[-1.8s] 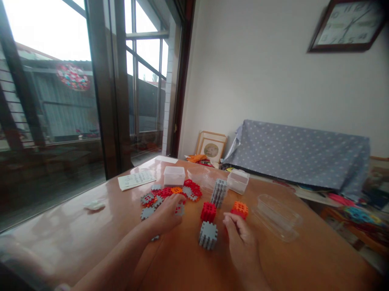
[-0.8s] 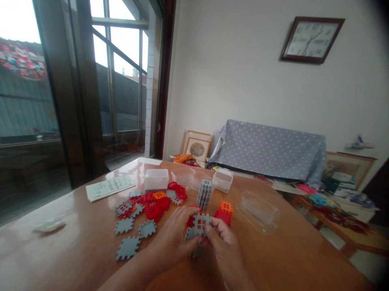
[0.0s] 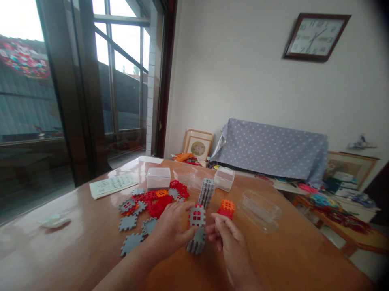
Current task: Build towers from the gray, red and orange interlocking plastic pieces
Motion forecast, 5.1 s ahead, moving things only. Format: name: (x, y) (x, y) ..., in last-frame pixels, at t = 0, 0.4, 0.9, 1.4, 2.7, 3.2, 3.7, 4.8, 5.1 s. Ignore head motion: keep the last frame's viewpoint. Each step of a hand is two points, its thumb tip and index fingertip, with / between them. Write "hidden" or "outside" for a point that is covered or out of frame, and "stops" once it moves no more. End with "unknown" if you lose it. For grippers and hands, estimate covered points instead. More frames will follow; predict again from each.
gray window piece: (198, 216) (185, 205) (183, 205) (182, 206) (174, 215) (172, 216) stops
left hand: (192, 226)/(194, 207) (183, 214)/(183, 198) (178, 214)/(182, 198) (180, 213)/(180, 199) (170, 221)/(173, 212) (169, 222)/(171, 215) (170, 224)/(172, 216) (155, 205)/(158, 204) (154, 220)/(153, 216)
right hand: (219, 218)/(211, 218) (225, 217)/(219, 218) (231, 216)/(224, 219) (249, 215)/(241, 214) (211, 235)/(206, 242) (220, 227)/(215, 235) (219, 228)/(215, 234) (219, 226)/(217, 235) (217, 226)/(213, 234)

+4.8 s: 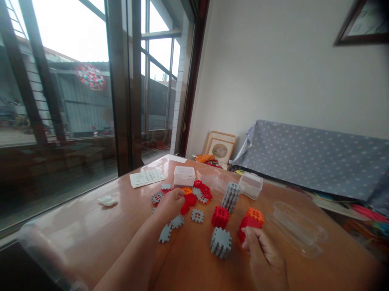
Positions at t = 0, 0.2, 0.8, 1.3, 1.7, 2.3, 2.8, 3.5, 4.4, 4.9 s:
solid gray square piece: (177, 221) (177, 221) (181, 210) (185, 200) (205, 206) (221, 227) (223, 231) (223, 236) stops
left hand: (183, 199)/(185, 199) (181, 213)/(180, 210) (180, 213)/(176, 217) (186, 195)/(180, 205) (201, 199)/(199, 206) (216, 216)/(216, 225) (215, 217)/(213, 224) (211, 227)/(212, 232) (212, 230)/(211, 236) (177, 196)/(177, 195)
right hand: (249, 232)/(245, 241) (247, 231)/(242, 240) (249, 229)/(244, 242) (237, 235)/(231, 245) (235, 235)/(229, 244) (226, 243)/(230, 218) (229, 243)/(228, 227) (229, 246)/(229, 227) (232, 241)/(231, 227) (240, 231)/(236, 235)

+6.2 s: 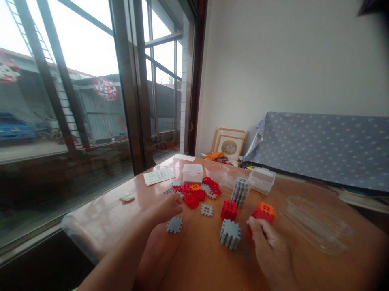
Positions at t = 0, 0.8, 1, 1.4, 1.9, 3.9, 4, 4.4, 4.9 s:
solid gray square piece: (174, 225) (208, 214) (230, 219) (234, 223) (234, 225) (242, 229) stops
stack of solid gray pieces: (230, 236) (230, 236) (230, 236) (230, 236) (230, 236) (241, 238) stops
right hand: (252, 220)/(251, 234) (260, 217)/(256, 230) (267, 215)/(262, 229) (267, 214)/(260, 227) (260, 215)/(255, 228) (249, 230)/(249, 245) (249, 230)/(249, 246) (250, 230)/(246, 240) (256, 221)/(252, 234)

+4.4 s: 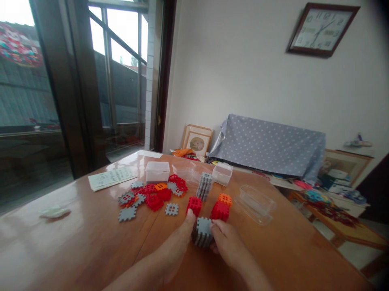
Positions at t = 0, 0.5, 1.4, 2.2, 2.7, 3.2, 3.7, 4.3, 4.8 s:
red window piece: hidden hidden hidden (157, 202) (175, 195) (200, 218) (205, 214) (201, 210) (194, 203)
left hand: (191, 209)/(212, 222) (182, 206)/(184, 207) (156, 202)/(159, 200) (152, 204)/(154, 204) (173, 193)/(174, 194) (197, 217)/(199, 216) (195, 227)/(200, 207) (194, 220)/(196, 206) (187, 212)/(188, 197)
right hand: (212, 224)/(208, 234) (217, 216)/(214, 227) (224, 211)/(221, 225) (223, 212)/(220, 222) (221, 211)/(216, 219) (211, 215)/(207, 210) (213, 213)/(212, 208) (215, 213)/(212, 210) (219, 212)/(214, 212)

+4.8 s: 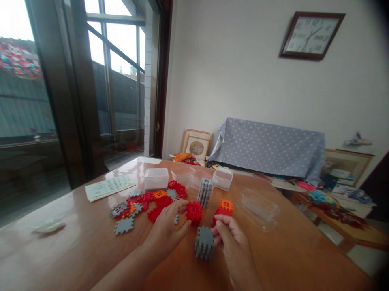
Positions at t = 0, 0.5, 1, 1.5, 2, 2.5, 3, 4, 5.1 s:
red window piece: (194, 211) (188, 201) (194, 207) (195, 209) (195, 209) (195, 209) (195, 209) hidden hidden
red window piece: hidden hidden hidden hidden hidden hidden (163, 203) (193, 212) (196, 202)
left hand: (186, 221)/(187, 205) (186, 208)/(184, 197) (192, 213)/(192, 203) (193, 217)/(191, 202) (193, 217)/(195, 206) (157, 197)/(161, 195) (162, 208)/(160, 208) (191, 207)/(189, 216) (192, 213)/(191, 199)
right hand: (220, 221)/(215, 220) (224, 217)/(220, 219) (226, 217)/(221, 219) (226, 216)/(221, 219) (225, 217)/(220, 219) (224, 219)/(220, 222) (223, 220)/(221, 222) (216, 222)/(211, 223) (221, 218)/(216, 224)

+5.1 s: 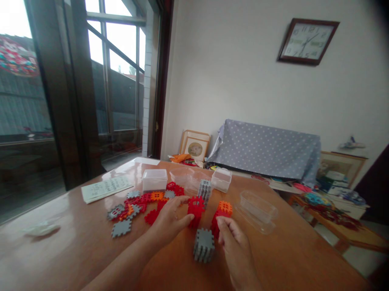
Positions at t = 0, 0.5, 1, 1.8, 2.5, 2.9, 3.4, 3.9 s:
solid red square piece: hidden hidden hidden (162, 206) (163, 204) (173, 195) (201, 219) (230, 208)
left hand: (191, 215)/(190, 201) (191, 216)/(190, 204) (191, 216)/(190, 205) (153, 199)/(157, 198) (161, 207)/(160, 211) (169, 196)/(167, 204) (194, 214)/(196, 221) (192, 210)/(196, 214)
right hand: (221, 220)/(216, 227) (221, 220)/(215, 226) (222, 220)/(216, 227) (219, 224)/(215, 231) (219, 223)/(216, 231) (226, 220)/(220, 222) (207, 236)/(214, 211) (232, 218)/(234, 206)

